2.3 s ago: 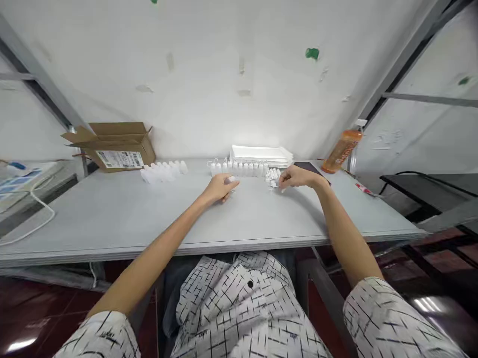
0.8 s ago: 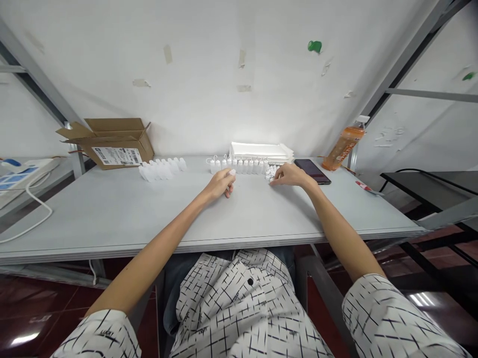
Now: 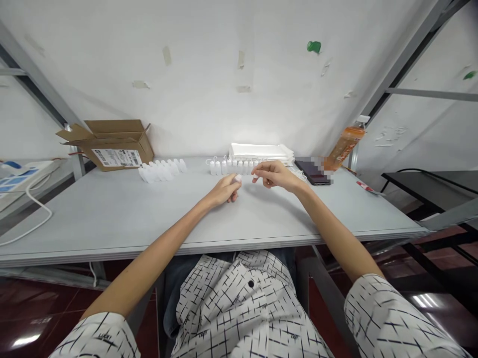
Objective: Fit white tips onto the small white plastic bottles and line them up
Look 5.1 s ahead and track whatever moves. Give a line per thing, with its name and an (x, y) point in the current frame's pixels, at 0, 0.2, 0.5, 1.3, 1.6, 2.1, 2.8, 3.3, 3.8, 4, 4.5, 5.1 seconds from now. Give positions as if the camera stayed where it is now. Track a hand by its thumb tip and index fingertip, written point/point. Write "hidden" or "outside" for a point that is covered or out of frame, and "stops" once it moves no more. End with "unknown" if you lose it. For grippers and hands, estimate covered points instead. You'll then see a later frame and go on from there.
small white bottle tip: (254, 176) (250, 173) (246, 175) (249, 182) (247, 179) (250, 180) (247, 182) (248, 182) (245, 181) (245, 182) (246, 180) (246, 177)
right hand: (254, 173)/(254, 176) (252, 170)/(249, 173) (248, 172)/(246, 176) (249, 180)/(249, 183) (248, 181)/(246, 180) (249, 183)/(250, 181) (245, 183)/(248, 184) (246, 178)/(252, 191) (244, 182)/(244, 181) (245, 181)/(245, 186) (244, 182)/(244, 180) (245, 181)/(245, 176)

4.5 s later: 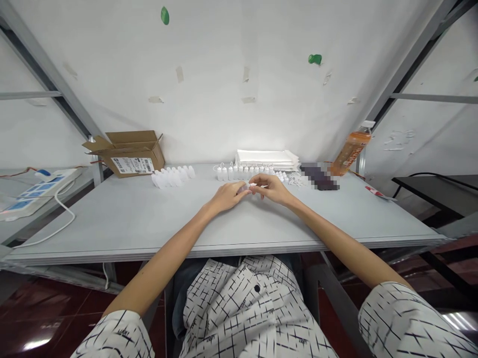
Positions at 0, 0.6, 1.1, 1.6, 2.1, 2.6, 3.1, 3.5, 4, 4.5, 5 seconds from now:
right hand: (249, 188)/(249, 186) (251, 186)/(250, 182) (251, 184)/(253, 192) (250, 186)/(253, 187) (250, 188)/(252, 194) (252, 182)/(259, 194) (251, 183)/(257, 194) (251, 182)/(262, 195) (251, 182)/(257, 192) (251, 181)/(259, 194) (249, 183)/(261, 195)

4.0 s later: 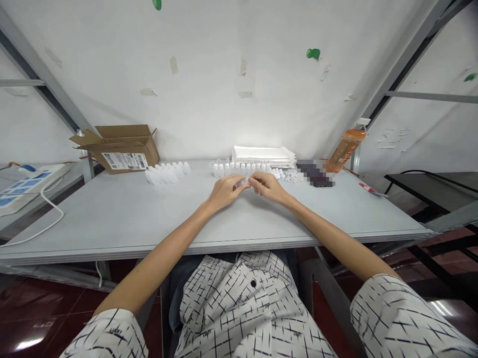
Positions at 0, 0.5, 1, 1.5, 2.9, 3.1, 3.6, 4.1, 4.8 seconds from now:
small white bottle tip: (249, 180) (248, 181) (247, 185) (242, 176) (249, 178) (249, 179) (249, 183) (248, 187) (247, 189)
left hand: (250, 184)/(247, 182) (250, 186)/(246, 188) (244, 191)/(240, 194) (237, 184)/(239, 181) (244, 183)/(243, 186) (244, 184)/(243, 186) (244, 189)/(243, 191) stops
right hand: (248, 179)/(254, 188) (248, 178)/(256, 190) (246, 179)/(258, 191) (253, 175)/(253, 175) (253, 183)/(249, 176) (254, 184)/(249, 177) (253, 188)/(247, 182) (252, 191)/(246, 184) (250, 194)/(249, 186)

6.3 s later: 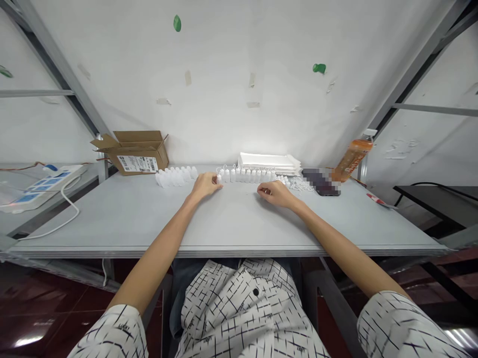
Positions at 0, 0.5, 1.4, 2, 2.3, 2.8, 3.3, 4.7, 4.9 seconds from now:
small white plastic bottle: (195, 173) (195, 173) (195, 173) (195, 173) (195, 173) (197, 171) (201, 171) (211, 168) (224, 169)
left hand: (221, 186)/(217, 186) (223, 187)/(220, 187) (224, 186)/(217, 178) (218, 185)/(212, 183) (195, 170)/(198, 166) (194, 172)/(201, 167) (203, 174)/(206, 170) (216, 168)/(207, 158) (230, 174)/(221, 164)
right hand: (263, 193)/(258, 196) (263, 193)/(259, 197) (263, 194)/(260, 198) (262, 194)/(261, 199) (262, 194)/(261, 199) (262, 194)/(261, 198) (263, 194)/(262, 198) (296, 190)/(297, 191) (297, 185)/(297, 187)

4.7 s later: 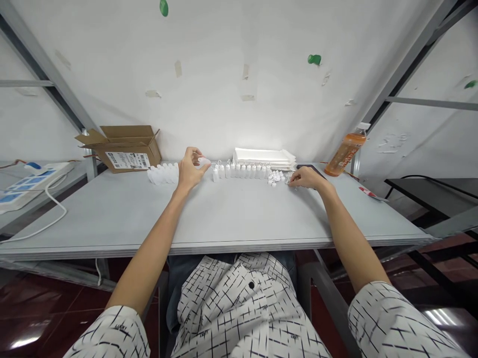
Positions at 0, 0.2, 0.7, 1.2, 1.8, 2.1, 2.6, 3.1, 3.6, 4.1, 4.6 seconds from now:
small white plastic bottle: (204, 163) (216, 164) (236, 185) (237, 186) (238, 187) (239, 187) (245, 188) stops
thin white tip piece: (288, 181) (289, 179) (295, 167) (301, 167) (296, 166) (263, 178) (253, 185) (250, 187) stops
left hand: (210, 164)/(201, 154) (224, 170)/(215, 160) (240, 188)/(245, 179) (243, 192)/(243, 182) (243, 194)/(241, 185) (244, 192)/(242, 187) (246, 193)/(247, 188) (248, 193)/(250, 191) (248, 191)/(248, 197) (248, 193)/(246, 200) (248, 195)/(250, 190)
right hand: (291, 185)/(291, 186) (292, 179)/(292, 182) (294, 167)/(297, 169) (302, 159)/(308, 160) (294, 162)/(300, 164) (264, 180)/(268, 181) (253, 188)/(258, 189) (251, 188)/(252, 191) (249, 191)/(247, 192) stops

